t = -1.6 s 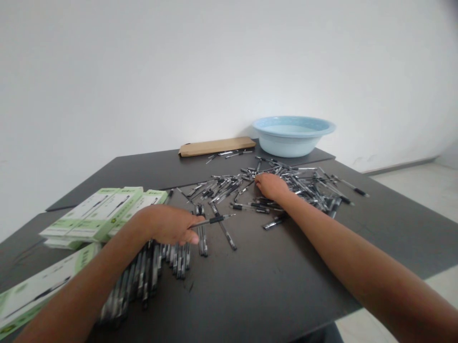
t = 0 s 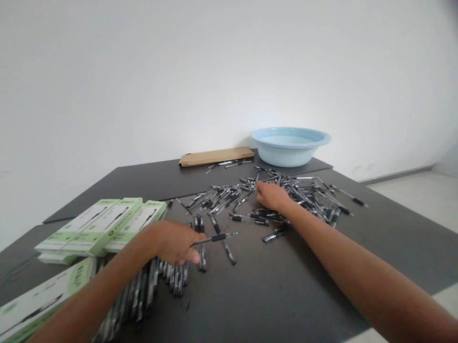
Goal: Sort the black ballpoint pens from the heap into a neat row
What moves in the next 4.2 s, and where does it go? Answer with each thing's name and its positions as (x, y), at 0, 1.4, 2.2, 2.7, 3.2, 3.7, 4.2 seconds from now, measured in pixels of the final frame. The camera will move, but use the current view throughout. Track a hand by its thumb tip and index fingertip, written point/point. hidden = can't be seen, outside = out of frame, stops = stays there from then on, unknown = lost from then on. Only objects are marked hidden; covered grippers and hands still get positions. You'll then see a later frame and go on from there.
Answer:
black ballpoint pen: (212, 239) (203, 227) (203, 227) (203, 228) (204, 230) (204, 229) hidden
left hand: (196, 260)/(200, 251) (191, 247)/(188, 253) (190, 247)/(190, 251) (191, 247)/(189, 251) (191, 248)/(191, 250) (190, 248)/(192, 248) unknown
right hand: (260, 195)/(258, 192) (229, 216)/(231, 215) (229, 216)/(231, 217) (228, 219)/(230, 219) (225, 224)/(229, 223) stops

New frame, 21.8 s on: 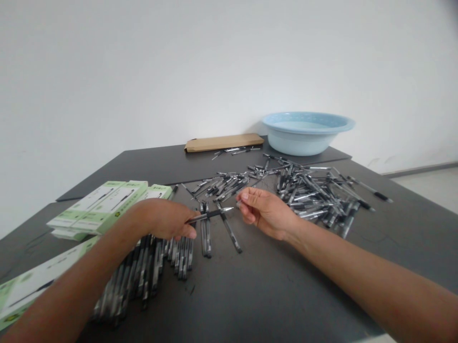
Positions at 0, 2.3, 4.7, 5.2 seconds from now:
clear pen cap: (240, 200) (230, 215) (230, 217) (235, 224)
right hand: (240, 194)/(241, 201) (232, 217)/(234, 217) (226, 222)/(227, 222) (229, 229)/(231, 230)

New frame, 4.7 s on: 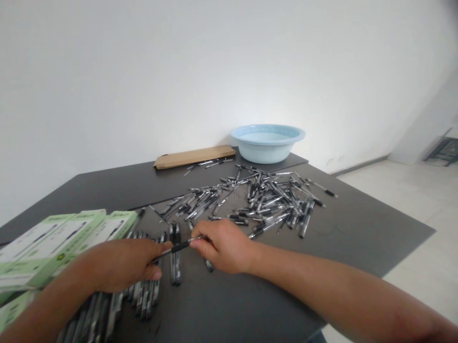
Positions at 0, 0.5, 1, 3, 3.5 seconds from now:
black ballpoint pen: (174, 249) (177, 253) (180, 257) (178, 248) (181, 252)
clear pen cap: (196, 239) (201, 246) (205, 248) (200, 239) (203, 243)
right hand: (191, 246)/(193, 245) (194, 254)/(197, 254) (220, 196)/(219, 189) (264, 189)/(263, 194) (258, 196)/(255, 199)

